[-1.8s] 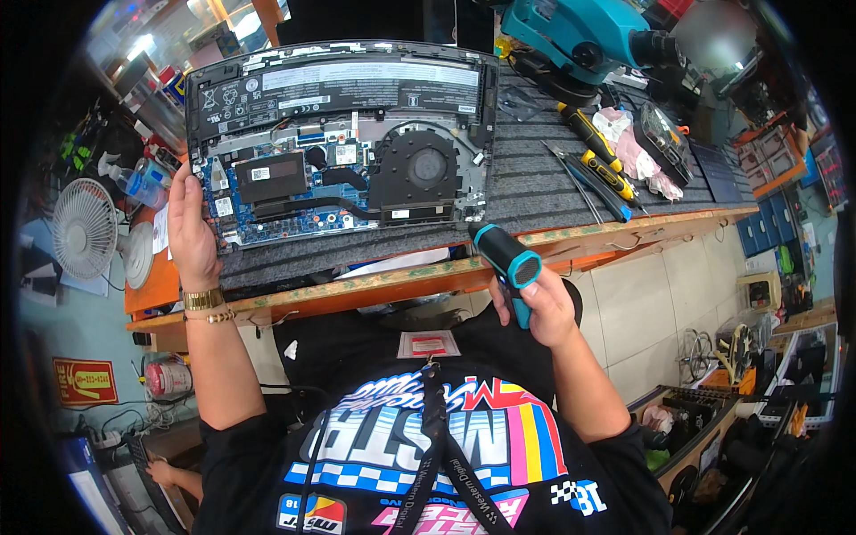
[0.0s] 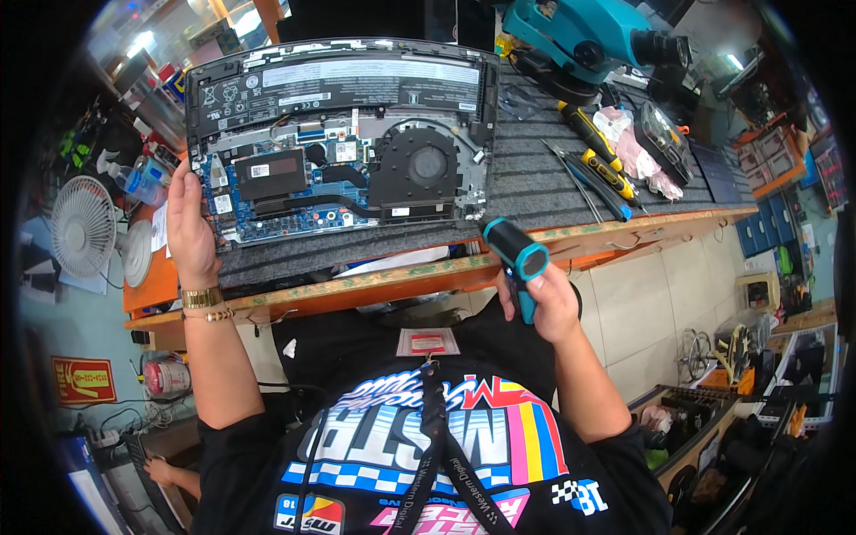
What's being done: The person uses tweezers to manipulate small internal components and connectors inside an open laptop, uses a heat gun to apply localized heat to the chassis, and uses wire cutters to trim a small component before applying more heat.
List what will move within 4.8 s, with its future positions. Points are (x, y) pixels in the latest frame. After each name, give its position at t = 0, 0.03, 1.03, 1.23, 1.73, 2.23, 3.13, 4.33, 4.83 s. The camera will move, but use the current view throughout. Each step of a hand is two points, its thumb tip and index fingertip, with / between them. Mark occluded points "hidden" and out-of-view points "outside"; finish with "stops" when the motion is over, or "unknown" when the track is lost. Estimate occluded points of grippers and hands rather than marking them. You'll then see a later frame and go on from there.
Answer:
open laptop chassis: (340, 142) (340, 142) (339, 149) (339, 146) (334, 152) (344, 143) (301, 147) (304, 138) (302, 135)
teal and black heat gun: (518, 259) (523, 254) (638, 220) (657, 168) (619, 132) (624, 138) stops
left hand: (186, 178)/(198, 154) (186, 178)/(198, 154) (192, 188)/(202, 166) (194, 189)/(206, 167) (195, 200)/(204, 176) (196, 192)/(207, 167) (131, 240)/(146, 203) (126, 237)/(141, 199) (122, 240)/(136, 201)
right hand: (532, 273)/(499, 254) (534, 272)/(499, 252) (628, 229)/(615, 211) (640, 180)/(647, 178) (611, 142)/(630, 129) (488, 184)/(489, 179) (538, 244)/(504, 182) (557, 235)/(515, 182) (565, 238)/(519, 185)

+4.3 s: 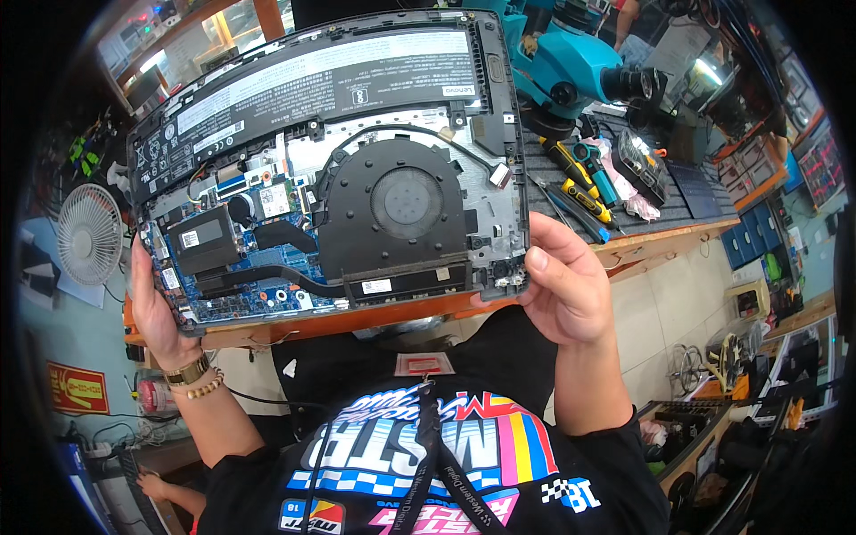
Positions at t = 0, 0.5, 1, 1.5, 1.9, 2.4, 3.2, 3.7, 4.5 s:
open laptop chassis: (318, 171) (318, 169) (317, 168) (314, 169) (314, 170) (316, 172) (344, 198) (345, 205) (331, 199)
right hand: (535, 256)/(499, 212) (542, 257)/(502, 214) (548, 254)/(503, 213) (549, 251)/(508, 207) (548, 251)/(505, 205) (550, 250)/(505, 205) (547, 234)/(495, 209) (539, 228)/(492, 209) (521, 261)/(482, 221)

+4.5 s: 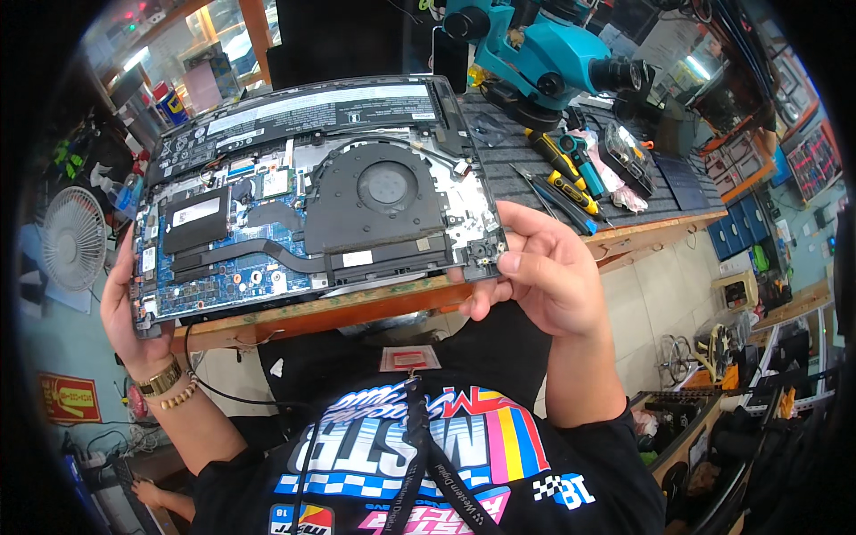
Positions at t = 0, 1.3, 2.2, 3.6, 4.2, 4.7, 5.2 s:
open laptop chassis: (310, 195) (221, 190) (204, 195) (267, 251) (263, 249) (265, 255) (265, 257)
metal tweezers: hidden (546, 202) (553, 198) (447, 239) stops
left hand: (121, 256)/(146, 216) (301, 314)/(278, 242) (300, 326)/(278, 261) (357, 300)/(353, 253) stops
right hand: (507, 254)/(465, 213) (553, 218)/(562, 205) (540, 232)/(537, 228) (424, 249)/(421, 244) (420, 246)/(415, 247) (412, 250)/(408, 255) (425, 244)/(420, 247)

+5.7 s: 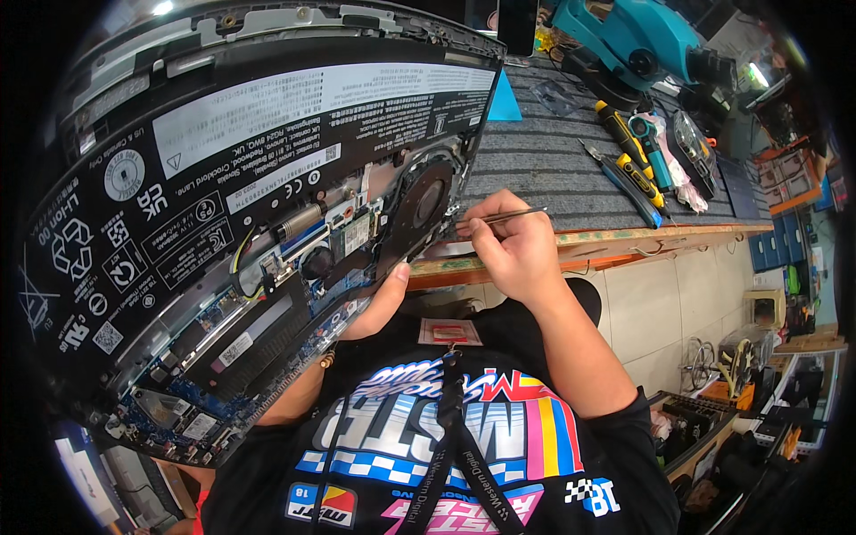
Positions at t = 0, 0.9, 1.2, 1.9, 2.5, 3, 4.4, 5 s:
open laptop chassis: (302, 217) (293, 191) (352, 172) (381, 151) (387, 162) stops
metal tweezers: (500, 217) (576, 201) (646, 224) (595, 245) (591, 257) (587, 268) (404, 281) (412, 261)
blue and black utility knife: (627, 189) (627, 189) (627, 189) (627, 189) (627, 189) (627, 189) (627, 189) (610, 178)
left hand: (401, 273)/(401, 229) (409, 262)/(407, 227) (456, 254)/(468, 237) (429, 168)/(444, 166) (381, 224)/(422, 229) (477, 274)/(512, 255) (364, 200)/(390, 218) (407, 268)/(423, 286)
right hand: (471, 222)/(470, 222) (561, 190)/(555, 185) (638, 212)/(632, 195) (553, 245)/(542, 234) (295, 507)/(262, 480) (543, 265)/(563, 240) (561, 252)/(595, 198) (621, 204)/(633, 188)

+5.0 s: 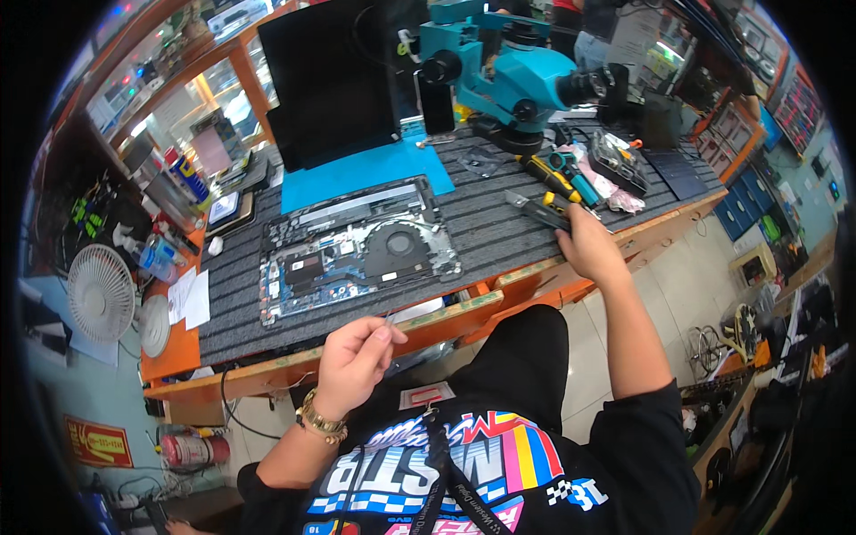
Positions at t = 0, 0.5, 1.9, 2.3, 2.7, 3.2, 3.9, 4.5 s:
metal tweezers: (387, 322) (411, 317) (442, 314) (432, 319) (438, 318) (436, 320) (430, 321) (422, 321)
blue and black utility knife: (546, 215) (466, 332) (511, 301) (487, 334) (492, 333) (495, 318) (506, 298) (485, 330)
left hand: (384, 328)/(400, 341) (421, 319)/(433, 323) (437, 328)/(451, 328) (437, 326)/(445, 323) (437, 330)/(452, 335) (427, 323)/(453, 347) (417, 324)/(446, 351) (411, 318)/(437, 357)
right hand: (560, 233)/(568, 216) (492, 358)/(476, 310) (524, 331)/(522, 286) (516, 348)/(505, 304) (518, 353)/(505, 309) (518, 340)/(507, 294) (523, 335)/(513, 288) (517, 352)/(499, 307)

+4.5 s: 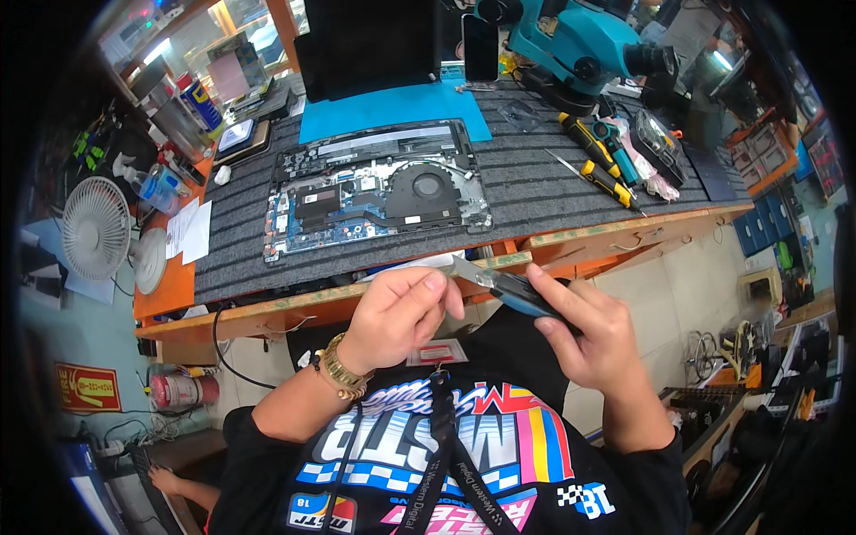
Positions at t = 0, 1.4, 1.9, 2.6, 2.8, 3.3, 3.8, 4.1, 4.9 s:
metal tweezers: (445, 274) (453, 283) (450, 279) (439, 279) (447, 273) (421, 313) (424, 295) (436, 271) (444, 263)
blue and black utility knife: (515, 293) (522, 298) (528, 284) (507, 296) (516, 295) (503, 294) (526, 266) (506, 282) (513, 273)
left hand: (434, 270)/(456, 316) (438, 283)/(462, 325) (443, 284)/(464, 325) (444, 282)/(446, 305) (439, 279)/(452, 319) (424, 267)/(445, 340) (418, 262)/(454, 325) (423, 261)/(460, 306) (439, 283)/(443, 274)
right hand: (541, 323)/(532, 270) (543, 325)/(538, 270) (544, 314)/(544, 260) (538, 328)/(528, 273) (547, 305)/(546, 250) (531, 320)/(517, 268) (539, 298)/(533, 245) (530, 314)/(525, 258) (533, 303)/(525, 251)

